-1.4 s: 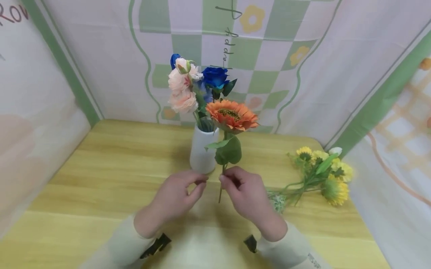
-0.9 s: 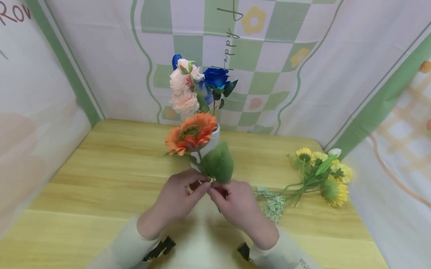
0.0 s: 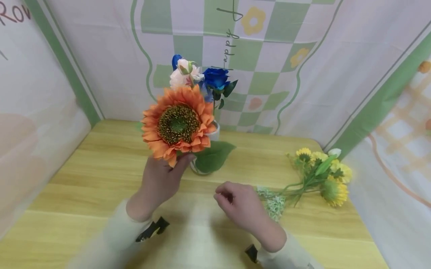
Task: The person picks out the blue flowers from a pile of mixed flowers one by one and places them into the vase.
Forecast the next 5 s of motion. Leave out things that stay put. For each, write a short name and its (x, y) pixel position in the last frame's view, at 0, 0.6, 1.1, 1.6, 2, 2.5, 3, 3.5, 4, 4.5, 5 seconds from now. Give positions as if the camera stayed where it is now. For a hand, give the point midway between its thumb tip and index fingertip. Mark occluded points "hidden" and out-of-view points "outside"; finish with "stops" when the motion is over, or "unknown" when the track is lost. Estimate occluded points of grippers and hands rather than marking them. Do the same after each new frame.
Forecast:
orange sunflower: (180, 133) (171, 68) (163, 64) (163, 63) (157, 74) (155, 72) (169, 81) (176, 87) (169, 93) (176, 97) (177, 98)
left hand: (202, 152) (208, 116) (204, 107) (199, 101) (199, 99) (197, 94) (204, 106) (207, 116) (204, 112) stops
right hand: (225, 193) (226, 144) (217, 140) (216, 139) stops

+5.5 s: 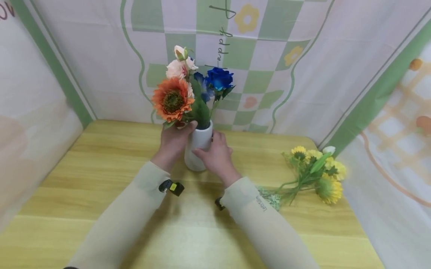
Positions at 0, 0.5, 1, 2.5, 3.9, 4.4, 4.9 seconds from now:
yellow sunflower: (327, 188) (327, 188) (327, 188) (327, 188) hidden hidden (342, 189)
left hand: (199, 118) (195, 129) (190, 143) (166, 158) (169, 164) stops
right hand: (211, 139) (211, 139) (233, 149) (314, 190) unknown

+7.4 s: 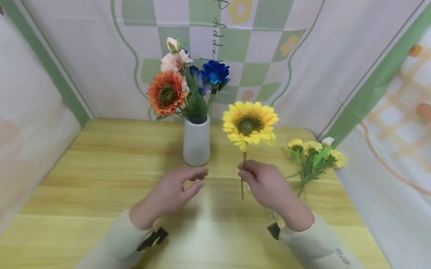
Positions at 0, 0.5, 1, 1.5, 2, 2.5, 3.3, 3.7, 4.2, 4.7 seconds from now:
yellow sunflower: (249, 128) (203, 129) (199, 137) (199, 125) (177, 96) (157, 71) (99, 67) (119, 69) (125, 63) (144, 49)
left hand: (215, 176) (221, 175) (216, 173) (213, 167) (202, 144) (189, 126) (170, 100) (177, 103) (179, 102) (182, 96)
right hand: (247, 170) (219, 181) (215, 189) (214, 190) (215, 134) (209, 133) stops

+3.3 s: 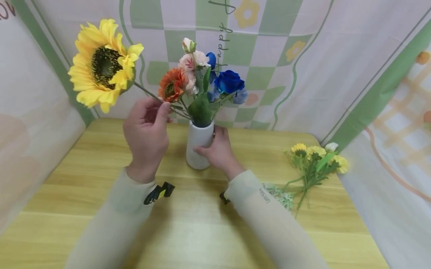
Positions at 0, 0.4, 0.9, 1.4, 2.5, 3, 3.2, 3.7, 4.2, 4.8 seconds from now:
yellow sunflower: (108, 69) (127, 71) (133, 65) (152, 51) (172, 105) (180, 103) (182, 105) (178, 108) stops
left hand: (176, 103) (182, 106) (185, 105) (188, 99) (197, 116) (198, 117) (199, 118) (196, 116) (197, 118) (196, 119)

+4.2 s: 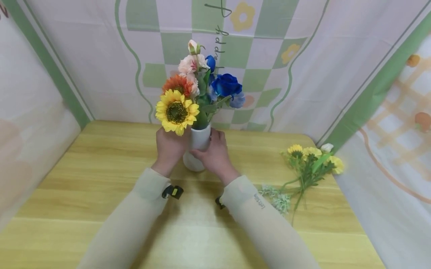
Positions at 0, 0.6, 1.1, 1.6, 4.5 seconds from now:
left hand: (195, 120) (195, 121) (189, 138) (167, 148) (155, 164)
right hand: (210, 138) (208, 139) (229, 142) (269, 163) (321, 181)

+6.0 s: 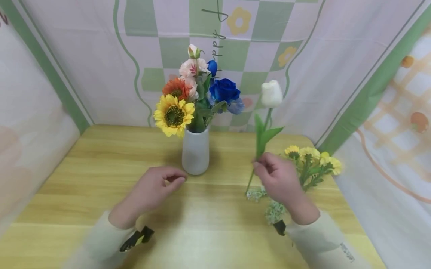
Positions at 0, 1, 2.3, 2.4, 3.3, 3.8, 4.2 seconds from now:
white tulip: (267, 122) (199, 134) (118, 90) (106, 107) (154, 108) (177, 94) (189, 105)
left hand: (195, 179) (215, 187) (185, 143) (185, 136) (195, 127) (197, 127) (200, 129)
right hand: (263, 164) (218, 171) (207, 146) stops

